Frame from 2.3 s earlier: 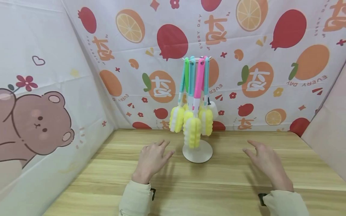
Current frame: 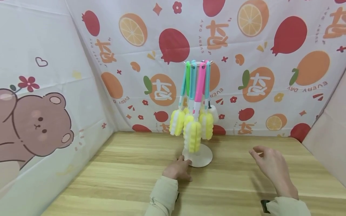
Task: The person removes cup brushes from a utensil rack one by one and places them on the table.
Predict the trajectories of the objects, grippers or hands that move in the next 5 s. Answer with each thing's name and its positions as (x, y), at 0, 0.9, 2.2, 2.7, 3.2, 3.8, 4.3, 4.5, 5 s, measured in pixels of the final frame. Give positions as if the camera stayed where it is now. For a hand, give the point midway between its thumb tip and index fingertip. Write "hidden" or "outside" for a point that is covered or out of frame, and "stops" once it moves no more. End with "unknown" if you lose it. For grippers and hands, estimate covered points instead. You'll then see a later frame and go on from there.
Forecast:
pink-handled yellow sponge cup brush: (197, 108) (197, 108) (197, 108) (197, 105) (198, 105) (200, 104) (203, 105) (206, 106) (213, 111)
right hand: (244, 151) (240, 150) (192, 114) (186, 105) (189, 104) (190, 104) (193, 105) (195, 106) (203, 110)

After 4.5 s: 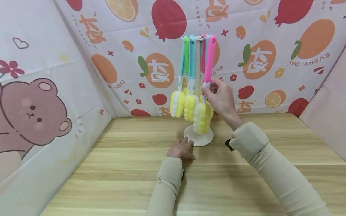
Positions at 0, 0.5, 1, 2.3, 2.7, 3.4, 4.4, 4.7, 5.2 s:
pink-handled yellow sponge cup brush: (206, 87) (213, 92) (217, 94) (232, 103) (234, 104) (237, 107) (242, 114) (244, 117) (246, 121)
right hand: (195, 87) (203, 91) (207, 94) (221, 102) (224, 104) (227, 106) (234, 112) (236, 116) (239, 120)

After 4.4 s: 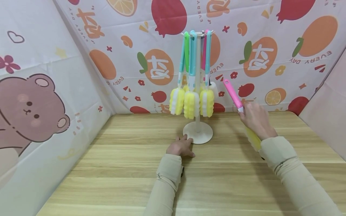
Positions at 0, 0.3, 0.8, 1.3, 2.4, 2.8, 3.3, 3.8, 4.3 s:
pink-handled yellow sponge cup brush: (242, 112) (244, 115) (246, 119) (248, 121) (254, 129) (255, 132) (257, 135) stops
right hand: (234, 110) (236, 114) (239, 118) (241, 121) (246, 128) (247, 131) (247, 134) (247, 133) (245, 131)

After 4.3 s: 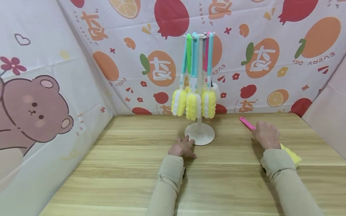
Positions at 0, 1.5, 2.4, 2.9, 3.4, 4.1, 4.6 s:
right hand: (247, 132) (252, 124) (239, 119) (225, 113) (219, 107) (213, 95) (211, 93)

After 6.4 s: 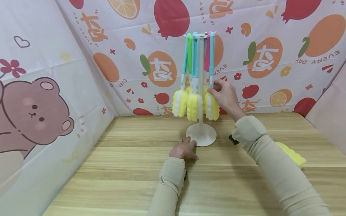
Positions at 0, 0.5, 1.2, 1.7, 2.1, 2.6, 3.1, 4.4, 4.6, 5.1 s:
teal-handled yellow sponge cup brush: (211, 82) (214, 80) (216, 81) (217, 81) (219, 83) (224, 90) (225, 95) (226, 107) (227, 109) (227, 113)
right hand: (201, 86) (204, 85) (206, 85) (207, 85) (208, 87) (214, 95) (214, 99) (215, 112) (216, 113) (216, 118)

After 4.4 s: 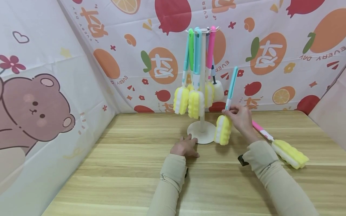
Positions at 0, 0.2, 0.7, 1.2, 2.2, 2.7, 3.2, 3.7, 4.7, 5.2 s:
teal-handled yellow sponge cup brush: (228, 105) (229, 107) (229, 111) (228, 114) (226, 120) (225, 123) (222, 127) (222, 128) (217, 133) (217, 135)
right hand: (217, 110) (217, 111) (218, 115) (217, 119) (216, 124) (215, 126) (213, 129) (213, 130) (207, 136) (207, 140)

